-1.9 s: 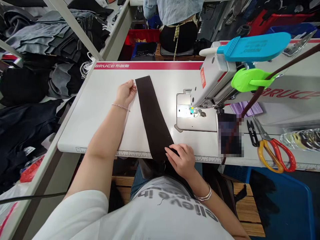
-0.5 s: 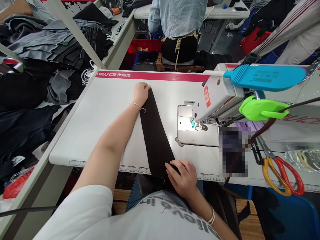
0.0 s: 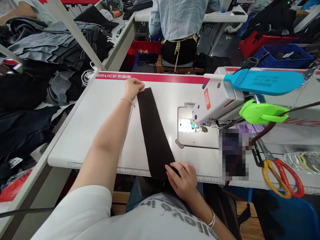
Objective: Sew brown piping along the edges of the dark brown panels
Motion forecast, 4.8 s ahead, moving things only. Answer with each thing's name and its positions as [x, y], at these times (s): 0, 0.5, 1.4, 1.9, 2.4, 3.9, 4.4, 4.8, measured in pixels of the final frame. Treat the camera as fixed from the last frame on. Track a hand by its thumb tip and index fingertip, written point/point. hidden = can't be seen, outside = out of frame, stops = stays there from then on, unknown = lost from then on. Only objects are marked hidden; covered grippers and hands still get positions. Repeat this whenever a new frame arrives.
dark brown fabric panel: [154, 135] [156, 136] [153, 135] [150, 134] [150, 134] [165, 168] [165, 171] [164, 172]
left hand: [144, 85]/[142, 84] [146, 95]/[147, 96] [79, 162]/[79, 165] unknown
right hand: [169, 170]/[166, 166] [169, 170]/[166, 166] [168, 170]/[165, 166] [167, 169]/[164, 166] [168, 170]/[164, 166] [176, 172]/[171, 169] [172, 139]/[171, 141] [176, 137]/[176, 142]

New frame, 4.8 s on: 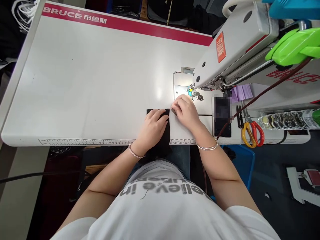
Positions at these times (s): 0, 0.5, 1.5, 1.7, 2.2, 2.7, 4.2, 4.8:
dark brown fabric panel: [163, 139] [163, 140] [161, 141] [161, 143] [162, 145] [164, 147] [165, 146] [174, 147]
left hand: [166, 122]/[170, 118] [165, 122]/[169, 120] [165, 128]/[166, 134] [164, 129]/[163, 133] [167, 133]/[166, 135] [171, 135]/[168, 136] [173, 136]/[170, 138] [183, 136]/[178, 138]
right hand: [174, 104]/[174, 110] [172, 107]/[173, 105] [172, 136]/[169, 140] [172, 140]/[168, 144] [173, 134]/[169, 133] [176, 134]/[170, 134] [174, 134]/[170, 135] [183, 135]/[178, 133]

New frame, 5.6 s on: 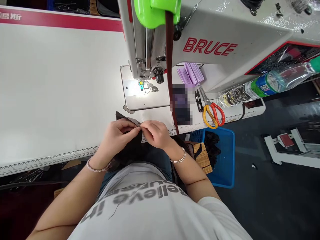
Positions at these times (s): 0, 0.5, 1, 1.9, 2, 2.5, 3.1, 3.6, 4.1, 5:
dark brown fabric panel: [133, 144] [131, 146] [131, 144] [133, 142] [134, 142] [134, 141] [132, 143] [133, 144] [139, 137] [136, 141]
left hand: [139, 129]/[139, 131] [138, 128]/[137, 131] [138, 127]/[137, 130] [138, 129]/[137, 132] [138, 129]/[138, 132] [137, 128]/[135, 132] [136, 128]/[134, 132] [140, 130]/[141, 132] [145, 121]/[144, 109] [144, 119]/[147, 120]
right hand: [143, 128]/[139, 129] [145, 127]/[141, 129] [146, 125]/[141, 127] [143, 124]/[143, 129] [144, 124]/[144, 129] [152, 119]/[150, 125] [140, 127]/[144, 132] [149, 124]/[152, 130] [154, 115]/[152, 119] [148, 118]/[145, 119]

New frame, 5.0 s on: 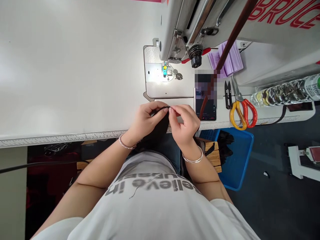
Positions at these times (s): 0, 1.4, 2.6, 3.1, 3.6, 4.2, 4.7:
dark brown fabric panel: [157, 132] [160, 128] [158, 129] [160, 128] [161, 129] [161, 127] [162, 129]
left hand: [168, 109]/[170, 111] [167, 110]/[165, 116] [165, 112]/[168, 115] [166, 114]/[169, 116] [165, 114]/[167, 117] [165, 113]/[166, 116] [167, 114]/[169, 113]
right hand: [172, 109]/[169, 110] [176, 110]/[175, 118] [171, 114]/[168, 112] [172, 111]/[169, 114] [176, 112]/[172, 114] [184, 122]/[180, 125] [219, 138]/[214, 142]

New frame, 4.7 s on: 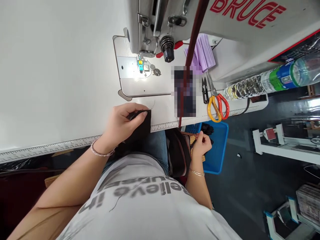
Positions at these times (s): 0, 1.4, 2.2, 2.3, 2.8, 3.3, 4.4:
dark brown fabric panel: [142, 130] [139, 134] [115, 120] [112, 108] [104, 108] [109, 119] [119, 109]
brown piping strip: [189, 60] [189, 60] [189, 60] [189, 60] [189, 60] [189, 60] [140, 132]
left hand: [146, 113]/[148, 112] [144, 116]/[147, 116] [112, 67]/[118, 67] [97, 31]/[99, 33] [65, 12]/[57, 14] [119, 98]/[110, 77] [141, 135]/[146, 132]
right hand: [199, 132]/[195, 136] [217, 128]/[225, 128] [129, 146]/[128, 139] [130, 145]/[128, 143] [136, 147]/[134, 145] [151, 130]/[149, 125] [144, 139]/[133, 133]

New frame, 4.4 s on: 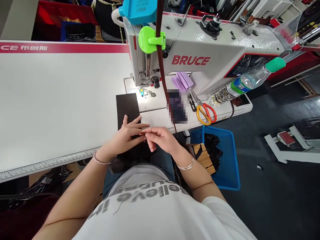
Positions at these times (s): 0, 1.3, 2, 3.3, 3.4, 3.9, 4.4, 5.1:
dark brown fabric panel: [129, 120] [129, 117] [129, 117] [130, 129] [131, 132] [135, 127] [143, 127] [141, 128]
brown piping strip: [143, 133] [135, 128] [136, 131] [135, 135] [136, 134] [147, 125] [151, 116] [149, 114]
left hand: [145, 137]/[148, 136] [137, 130]/[143, 124] [136, 131]/[136, 136] [128, 120]/[139, 122] [132, 121]/[142, 124] [140, 128]/[144, 119] [144, 125]/[147, 120] [140, 118]/[148, 109]
right hand: [146, 135]/[139, 134] [136, 144]/[131, 142] [136, 138]/[135, 141] [142, 150]/[142, 149] [141, 149]/[139, 145] [147, 133]/[143, 135] [148, 105]/[144, 106] [150, 119]/[145, 113]

